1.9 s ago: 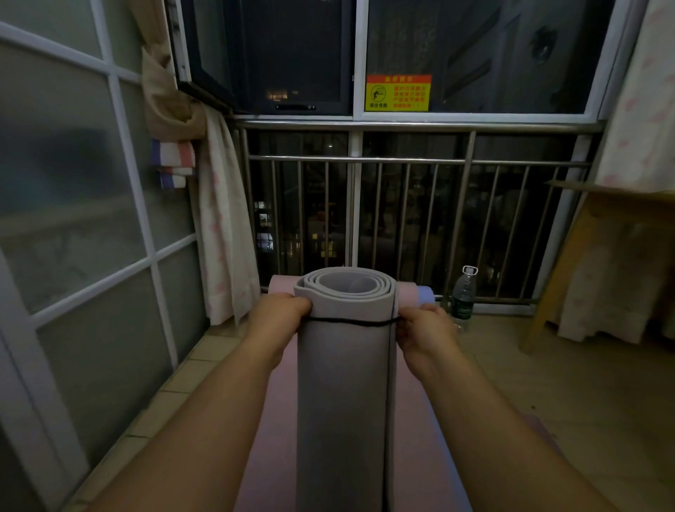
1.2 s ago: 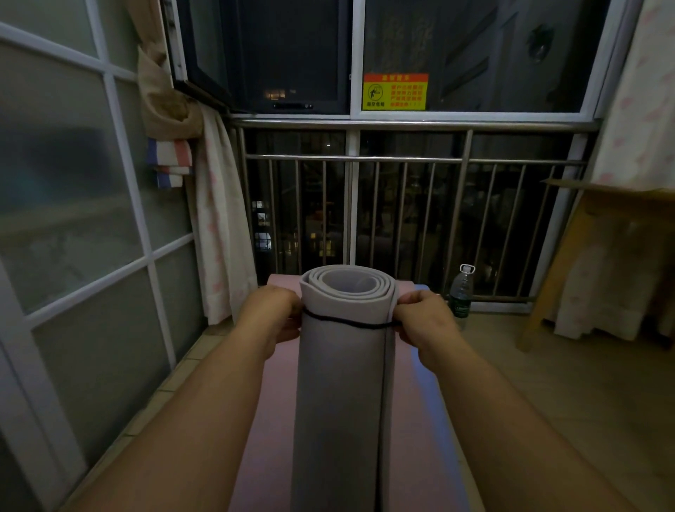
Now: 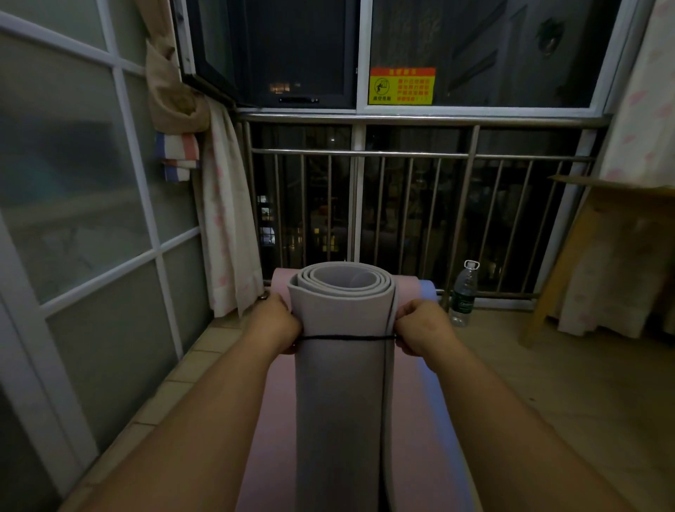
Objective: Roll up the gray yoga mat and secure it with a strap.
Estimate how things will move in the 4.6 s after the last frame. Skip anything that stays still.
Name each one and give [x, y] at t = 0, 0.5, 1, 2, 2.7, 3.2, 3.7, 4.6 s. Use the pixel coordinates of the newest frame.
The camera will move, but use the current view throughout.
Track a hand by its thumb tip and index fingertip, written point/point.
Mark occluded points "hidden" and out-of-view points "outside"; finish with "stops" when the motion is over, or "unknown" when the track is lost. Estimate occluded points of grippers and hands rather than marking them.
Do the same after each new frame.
gray yoga mat: [344, 401] [343, 405] [343, 412] [340, 421] [340, 421] [340, 421] [345, 415] [343, 403]
black elastic strap: [346, 338] [344, 347] [343, 357] [340, 381] [340, 400] [341, 413] [347, 396] [347, 357]
left hand: [297, 327]/[297, 317] [287, 349]/[286, 344] [290, 341]/[288, 341] [293, 340]/[293, 341] unknown
right hand: [402, 327]/[396, 325] [398, 347]/[396, 348] stops

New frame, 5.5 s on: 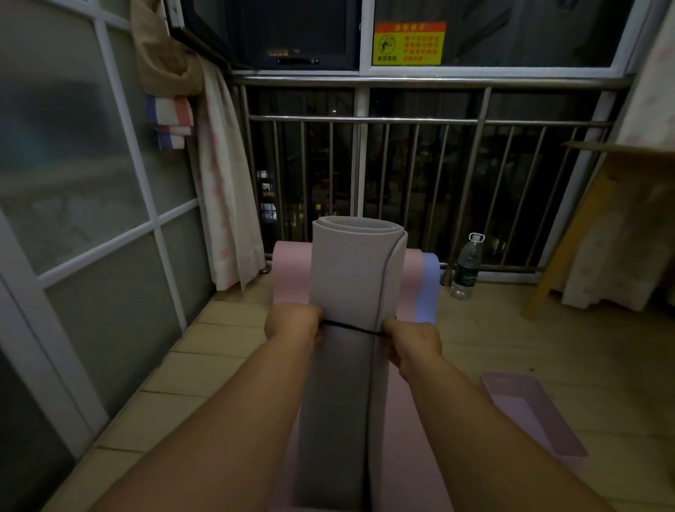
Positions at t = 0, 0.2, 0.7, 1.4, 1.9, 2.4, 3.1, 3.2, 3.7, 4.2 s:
gray yoga mat: [347, 369] [348, 368] [342, 370] [341, 368] [345, 365] [337, 369] [333, 365] [330, 366] [328, 366] [341, 363]
black elastic strap: [352, 327] [353, 328] [344, 344] [346, 349] [350, 345] [339, 361] [336, 362] [334, 366] [332, 372] [341, 373]
left hand: [320, 320]/[315, 315] [321, 320]/[316, 317] [307, 342]/[292, 334] [308, 345]/[290, 342] [312, 341]/[299, 332] [303, 352]/[276, 351] [296, 346]/[281, 335] [291, 346]/[277, 337] [288, 356]/[289, 348] [302, 360]/[302, 326]
right hand: [383, 328]/[393, 331] [384, 332]/[392, 332] [374, 339]/[380, 342] [375, 342]/[384, 355] [373, 336]/[378, 349] [362, 351]/[362, 362] [373, 334]/[377, 351] [368, 348]/[370, 363] [364, 361]/[374, 373] [368, 351]/[373, 363]

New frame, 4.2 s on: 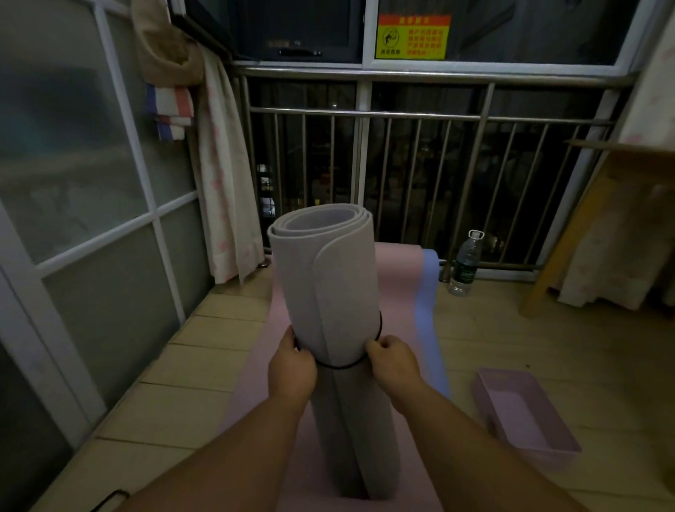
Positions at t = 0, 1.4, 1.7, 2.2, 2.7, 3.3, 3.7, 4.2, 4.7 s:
gray yoga mat: [341, 357] [365, 356] [366, 357] [358, 355] [353, 345] [334, 234] [281, 64] [202, 28] [231, 146]
black elastic strap: [341, 366] [372, 365] [371, 364] [368, 364] [352, 354] [330, 249] [279, 75] [198, 38] [231, 154]
left hand: [302, 353]/[302, 319] [364, 363]/[361, 310] [363, 359]/[350, 308] [361, 339]/[311, 294] [366, 322]/[322, 286] [339, 226]/[301, 195] [287, 41]/[244, 36] [206, 4]/outside [237, 140]/[206, 128]
right hand: [368, 345]/[373, 356] [400, 347]/[395, 349] [394, 345]/[405, 315] [385, 349]/[397, 321] [349, 345]/[374, 306] [328, 242]/[354, 210] [281, 74]/[307, 52] [208, 50]/[232, 23] [226, 149]/[245, 145]

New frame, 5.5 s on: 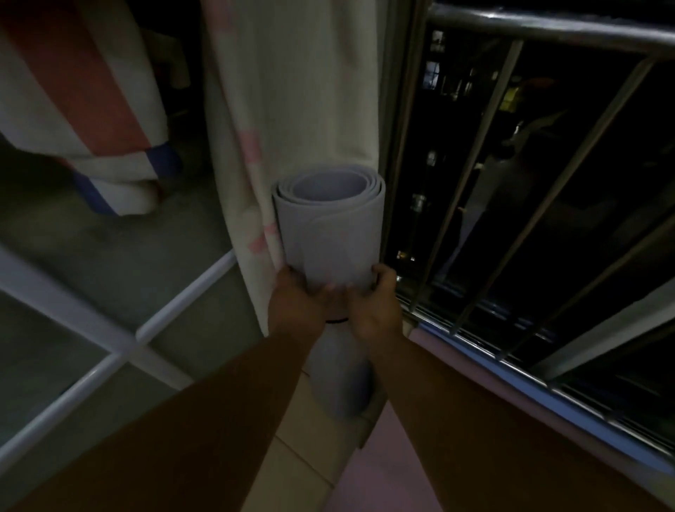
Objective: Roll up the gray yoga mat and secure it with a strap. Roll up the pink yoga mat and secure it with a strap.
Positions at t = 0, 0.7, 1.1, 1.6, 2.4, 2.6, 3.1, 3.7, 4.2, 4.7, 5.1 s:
gray yoga mat: [335, 301] [339, 287] [352, 301] [360, 312] [360, 284] [356, 285] [364, 283] stops
black elastic strap: [336, 321] [342, 303] [349, 328] [363, 342] [368, 295] [366, 296] [376, 298] [365, 299] stops
left hand: [334, 283]/[303, 267] [319, 278]/[322, 258] [329, 318]/[335, 277] [338, 314]/[319, 254] [350, 239]/[334, 201] [342, 239]/[326, 207] [350, 268]/[343, 254] outside/[245, 421] unknown

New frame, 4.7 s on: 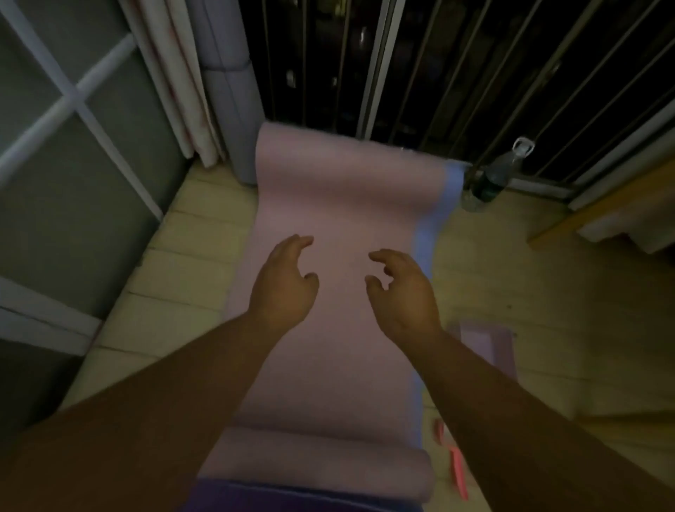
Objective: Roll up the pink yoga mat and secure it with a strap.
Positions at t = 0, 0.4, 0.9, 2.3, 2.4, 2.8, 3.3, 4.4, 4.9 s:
pink yoga mat: [337, 306] [337, 306] [337, 306] [337, 306] [337, 306] [337, 306] [320, 367] [319, 372] [322, 375]
left hand: [308, 273]/[308, 237] [326, 338]/[325, 311] [327, 339]/[329, 317] [302, 404]/[313, 380] [299, 410]/[312, 388] [298, 428]/[308, 412] [285, 493]/[294, 444] [293, 481]/[290, 457] [308, 502]/[314, 468]
right hand: [371, 276]/[369, 254] [376, 344]/[374, 328] [362, 343]/[362, 330] [351, 404]/[349, 387] [352, 408]/[348, 391] [339, 439]/[340, 413] [329, 500]/[331, 452] [316, 488]/[324, 445] [333, 511]/[338, 481]

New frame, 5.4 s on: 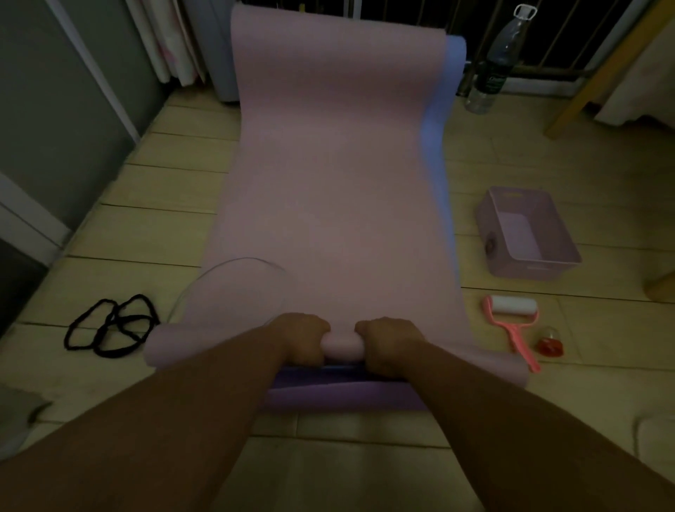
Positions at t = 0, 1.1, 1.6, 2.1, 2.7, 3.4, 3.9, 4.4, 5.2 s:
left hand: [323, 360]/[326, 341] [330, 351]/[331, 327] [335, 352]/[330, 322] [332, 353]/[330, 317] [329, 360]/[331, 313] [330, 350]/[327, 319] [326, 356]/[327, 314] [333, 347]/[329, 308] [323, 338]/[320, 306]
right hand: [363, 359]/[358, 337] [360, 352]/[352, 318] [351, 354]/[350, 327] [342, 348]/[346, 319] [350, 351]/[349, 321] [343, 356]/[346, 317] [346, 352]/[349, 318] [346, 349]/[349, 316] [345, 344]/[344, 299]

